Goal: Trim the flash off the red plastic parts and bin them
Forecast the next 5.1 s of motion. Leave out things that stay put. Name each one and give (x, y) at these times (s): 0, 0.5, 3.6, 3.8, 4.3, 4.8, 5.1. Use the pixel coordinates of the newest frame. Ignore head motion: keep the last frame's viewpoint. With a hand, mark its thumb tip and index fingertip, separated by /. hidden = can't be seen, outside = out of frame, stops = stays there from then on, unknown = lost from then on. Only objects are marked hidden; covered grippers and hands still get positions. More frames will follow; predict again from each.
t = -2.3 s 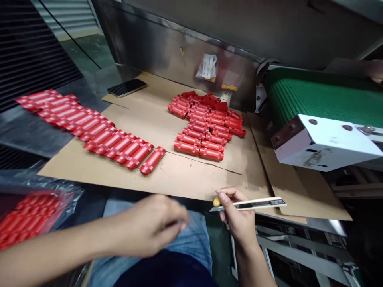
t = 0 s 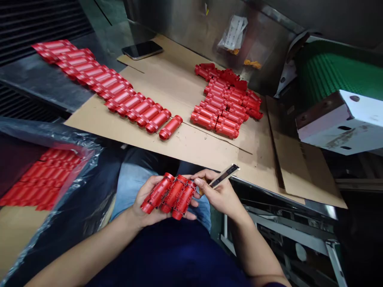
cream utility knife: (220, 178) (216, 182) hidden hidden (257, 156) stops
left hand: (166, 177)/(192, 179) (170, 176)/(195, 179) (206, 75)/(212, 71) (204, 78)/(209, 74) unknown
right hand: (194, 179)/(190, 180) (193, 185)/(192, 193) unknown

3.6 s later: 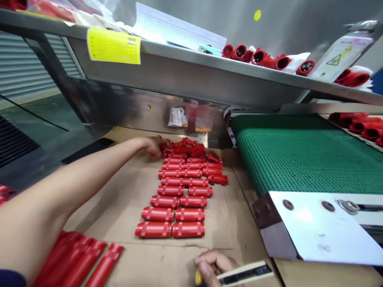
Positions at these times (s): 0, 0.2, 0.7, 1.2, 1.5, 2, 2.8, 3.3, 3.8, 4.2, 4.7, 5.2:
cream utility knife: hidden hidden (234, 275) (233, 278) (234, 276) (235, 278) (234, 277) (234, 278) (233, 278) (233, 278) (234, 281) (240, 285)
red plastic part: hidden hidden hidden hidden hidden hidden hidden hidden hidden (97, 200) outside outside
red plastic part: hidden hidden hidden hidden hidden hidden hidden hidden hidden (112, 171) outside outside
red plastic part: hidden hidden hidden hidden hidden hidden hidden hidden hidden (110, 182) outside outside

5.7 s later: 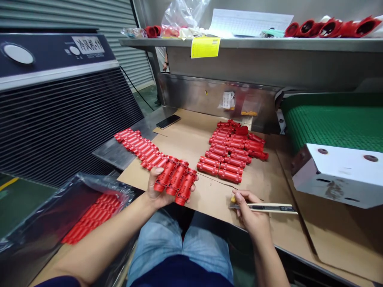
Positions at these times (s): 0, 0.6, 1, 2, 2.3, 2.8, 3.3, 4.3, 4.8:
cream utility knife: (265, 207) (265, 207) (263, 206) (264, 207) (267, 221) (213, 234) (217, 242) (186, 281) (187, 284)
red plastic part: (165, 175) (193, 145) (194, 155) (185, 153) (177, 218) (172, 240) (171, 241) (168, 225) (168, 227)
red plastic part: (186, 187) (193, 139) (193, 146) (189, 144) stops
red plastic part: (177, 179) (195, 142) (195, 150) stops
left hand: (164, 167)/(186, 164) (193, 153)/(199, 138) (195, 157)/(195, 146) (190, 157)/(186, 154) (172, 208)/(185, 208) (171, 229)/(176, 242) (169, 234)/(179, 217) (166, 221)/(168, 208) (166, 222)/(168, 210)
right hand: (236, 193)/(233, 194) (236, 193)/(233, 194) (236, 192)/(232, 193) (236, 192)/(234, 193) (229, 202)/(229, 201) (183, 233)/(189, 238) (189, 229)/(190, 230) (173, 254)/(166, 242) (171, 261)/(163, 249)

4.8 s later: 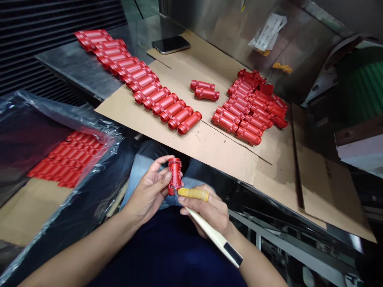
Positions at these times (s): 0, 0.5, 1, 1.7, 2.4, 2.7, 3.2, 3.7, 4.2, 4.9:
cream utility knife: (211, 232) (212, 228) (213, 230) (217, 230) (211, 236) (221, 237) (222, 226) (220, 228) (212, 232) (228, 218)
red plastic part: (175, 176) (174, 177) (174, 178) (178, 180) (178, 180) (178, 179) (180, 180) (180, 180) (180, 183) (179, 178)
left hand: (174, 171)/(173, 159) (174, 173)/(173, 159) (175, 172)/(175, 161) (178, 172)/(181, 160) (179, 173)/(180, 163) (178, 172)/(180, 161) (179, 172)/(183, 160) (180, 173)/(183, 161) (181, 175)/(183, 165) (178, 174)/(176, 157)
right hand: (184, 209)/(179, 200) (183, 208)/(179, 203) (183, 208)/(178, 205) (186, 213)/(181, 204) (184, 208)/(178, 204) (197, 198)/(190, 193) (190, 209)/(184, 203) (188, 210)/(184, 204) (192, 195)/(185, 192) (202, 194)/(201, 186)

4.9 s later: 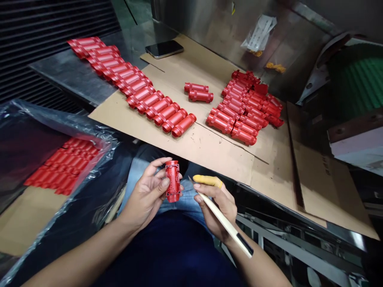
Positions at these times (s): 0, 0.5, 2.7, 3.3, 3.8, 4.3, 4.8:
cream utility knife: (223, 220) (221, 175) (319, 240) (256, 173) (223, 221) (221, 228) (223, 227)
red plastic part: (173, 181) (171, 195) (218, 218) (204, 173) (171, 172) stops
left hand: (172, 177)/(171, 160) (163, 176)/(181, 171) (197, 218)/(200, 196) (190, 165)/(201, 164) (170, 168)/(172, 159) stops
right hand: (197, 196)/(195, 189) (187, 183)/(190, 183) (262, 215)/(263, 201) (220, 174)/(219, 178) (195, 203)/(190, 190) (188, 212)/(182, 200) (191, 212)/(186, 201)

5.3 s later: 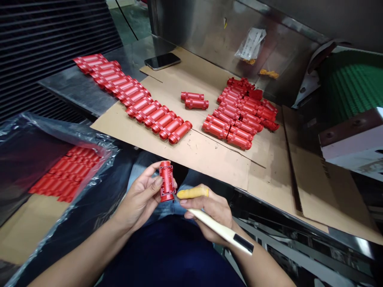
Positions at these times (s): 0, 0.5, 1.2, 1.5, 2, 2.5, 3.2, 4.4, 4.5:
cream utility knife: (217, 228) (228, 207) (236, 222) (247, 215) (262, 195) (262, 197) (266, 196) (215, 211) (214, 211)
red plastic part: (167, 181) (170, 183) (175, 174) (180, 174) (193, 142) (188, 140) stops
red plastic part: (192, 96) (192, 96) (192, 96) (192, 96) (192, 96) (192, 96) (192, 87) (173, 193) (172, 193)
left hand: (166, 178)/(168, 164) (169, 178)/(171, 167) (174, 172)/(173, 154) (180, 172)/(180, 152) (194, 145)/(202, 149) (193, 156)/(205, 135) (202, 101)/(195, 87) (167, 193)/(176, 187) (167, 193)/(176, 187)
right hand: (186, 214)/(180, 207) (199, 190)/(195, 182) (205, 204)/(204, 195) (218, 193)/(218, 184) (239, 171)/(240, 164) (238, 172)/(241, 165) (243, 172)/(240, 167) (183, 199)/(180, 195) (183, 200)/(180, 196)

